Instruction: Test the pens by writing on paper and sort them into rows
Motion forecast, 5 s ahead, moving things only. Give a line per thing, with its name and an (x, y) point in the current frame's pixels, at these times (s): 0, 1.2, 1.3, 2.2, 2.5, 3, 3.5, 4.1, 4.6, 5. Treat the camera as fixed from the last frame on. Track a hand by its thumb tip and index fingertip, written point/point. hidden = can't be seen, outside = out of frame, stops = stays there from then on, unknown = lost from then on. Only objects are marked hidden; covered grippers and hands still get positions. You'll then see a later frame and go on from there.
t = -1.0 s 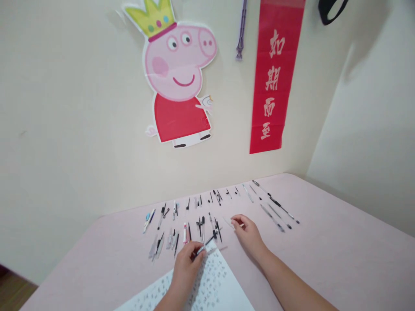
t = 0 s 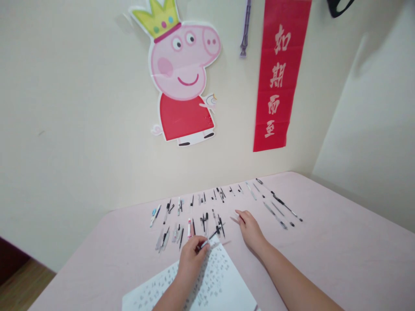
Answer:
translucent pen barrel with white label: (239, 217) (232, 218) (231, 219) (219, 232) (219, 231) (219, 234) (220, 230) stops
right hand: (239, 218)/(233, 213) (229, 220)/(230, 219) (229, 220)/(230, 219) (224, 225)/(220, 225) (223, 226)/(218, 225) (221, 229)/(224, 236) (225, 224)/(220, 222) stops

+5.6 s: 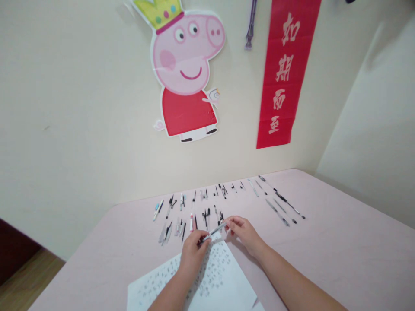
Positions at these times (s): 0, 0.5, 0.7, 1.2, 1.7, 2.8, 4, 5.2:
gel pen with black ink: (212, 233) (212, 233) (211, 233) (211, 234) (213, 233) (211, 225) (216, 237) (246, 265)
translucent pen barrel with white label: (221, 226) (221, 227) (220, 226) (220, 227) (221, 227) (214, 219) hidden (258, 263)
left hand: (209, 240)/(210, 238) (208, 240)/(210, 238) (208, 240)/(210, 238) (208, 240)/(210, 238) (207, 241)/(209, 241) (208, 238)/(211, 229) (220, 259)/(218, 257) (215, 256)/(223, 255)
right hand: (225, 221)/(223, 226) (225, 222)/(225, 228) (226, 222)/(220, 219) (225, 223)/(220, 222) (226, 221)/(222, 225) (223, 230)/(217, 217) (221, 240)/(212, 232) (230, 274)/(226, 271)

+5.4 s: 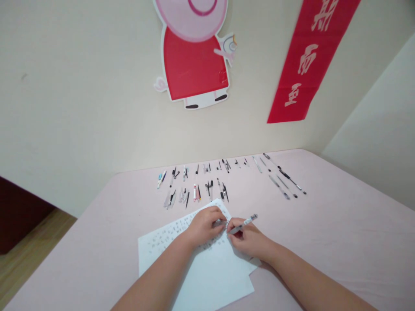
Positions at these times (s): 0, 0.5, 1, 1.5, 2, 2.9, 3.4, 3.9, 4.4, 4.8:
gel pen with black ink: (242, 225) (240, 227) (240, 228) (240, 227) (241, 226) (240, 226) (241, 224) (241, 225) (244, 222) (253, 218)
translucent pen barrel with white label: (250, 220) (248, 222) (247, 223) (247, 223) (248, 221) (247, 222) (247, 220) (248, 221) (251, 216) (262, 221)
right hand: (233, 236)/(229, 236) (231, 236)/(227, 236) (232, 236)/(228, 237) (232, 236)/(229, 238) (233, 236)/(229, 238) (234, 236)/(229, 238) (235, 236)/(231, 238) (233, 234)/(230, 236) (234, 232)/(231, 234) (235, 215)/(231, 216)

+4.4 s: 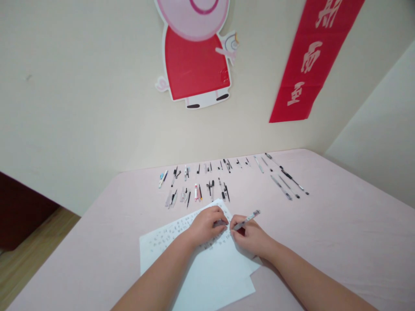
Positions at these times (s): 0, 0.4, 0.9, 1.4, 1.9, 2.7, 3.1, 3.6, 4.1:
gel pen with black ink: (245, 222) (254, 218) (230, 219) (233, 211) (240, 204) (275, 190) (274, 189) (275, 186) (273, 186)
translucent pen barrel with white label: (252, 216) (264, 221) (226, 229) (229, 221) (241, 216) hidden hidden hidden hidden
left hand: (225, 228)/(229, 226) (223, 220)/(227, 222) (230, 232)/(231, 211) (235, 240)/(235, 224) (234, 239)/(234, 213) (229, 232)/(233, 219) stops
right hand: (235, 232)/(232, 234) (237, 215)/(233, 216) (237, 213)/(232, 203) (236, 216)/(229, 199) (242, 207)/(234, 204) (275, 193)/(273, 190) (281, 196)/(279, 197) (279, 193)/(276, 193) (271, 190)/(269, 183)

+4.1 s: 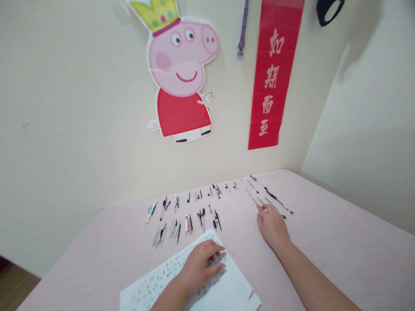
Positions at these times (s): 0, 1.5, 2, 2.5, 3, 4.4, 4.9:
clear pen barrel: hidden (232, 210) (232, 210) (228, 215) (201, 233) (197, 232) (189, 227)
left hand: (222, 269)/(225, 252) (220, 267)/(225, 252) (219, 266)/(225, 252) (222, 256)/(223, 247) (206, 232)/(211, 231) (197, 226)/(203, 229) (196, 227)/(195, 224)
right hand: (260, 214)/(256, 207) (245, 211)/(239, 205) (241, 213)/(241, 217) (235, 214)/(234, 216) (210, 238)/(211, 241) (246, 211)/(247, 214) (244, 208)/(244, 211)

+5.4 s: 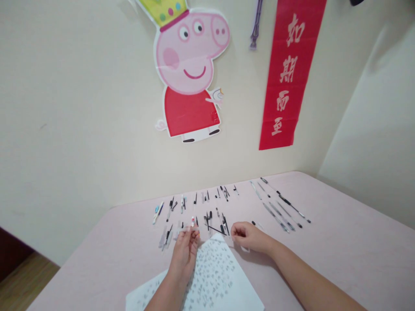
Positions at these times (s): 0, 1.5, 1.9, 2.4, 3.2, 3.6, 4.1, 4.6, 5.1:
clear pen barrel: (189, 230) (202, 236) (202, 236) (202, 237) (196, 234) (196, 233) stops
thin black ink refill: (219, 231) (207, 237) (207, 238) (205, 238) (197, 234) (198, 233) stops
small black pen end cap: (254, 223) (254, 223) (254, 223) (254, 223) hidden hidden (224, 232) (222, 235) (221, 236)
left hand: (192, 228)/(193, 229) (211, 239)/(211, 236) (211, 238)/(210, 237) (212, 240)/(213, 240) (205, 233)/(204, 232) (205, 233)/(204, 232) (208, 235)/(207, 232) (210, 236)/(209, 233) (211, 238)/(211, 235)
right hand: (237, 241)/(235, 241) (224, 247)/(226, 244) (223, 247)/(227, 247) (221, 245)/(226, 247) (251, 220)/(252, 216) (252, 220)/(249, 221) (227, 236)/(222, 235) (224, 239)/(219, 239) (223, 239)/(220, 240)

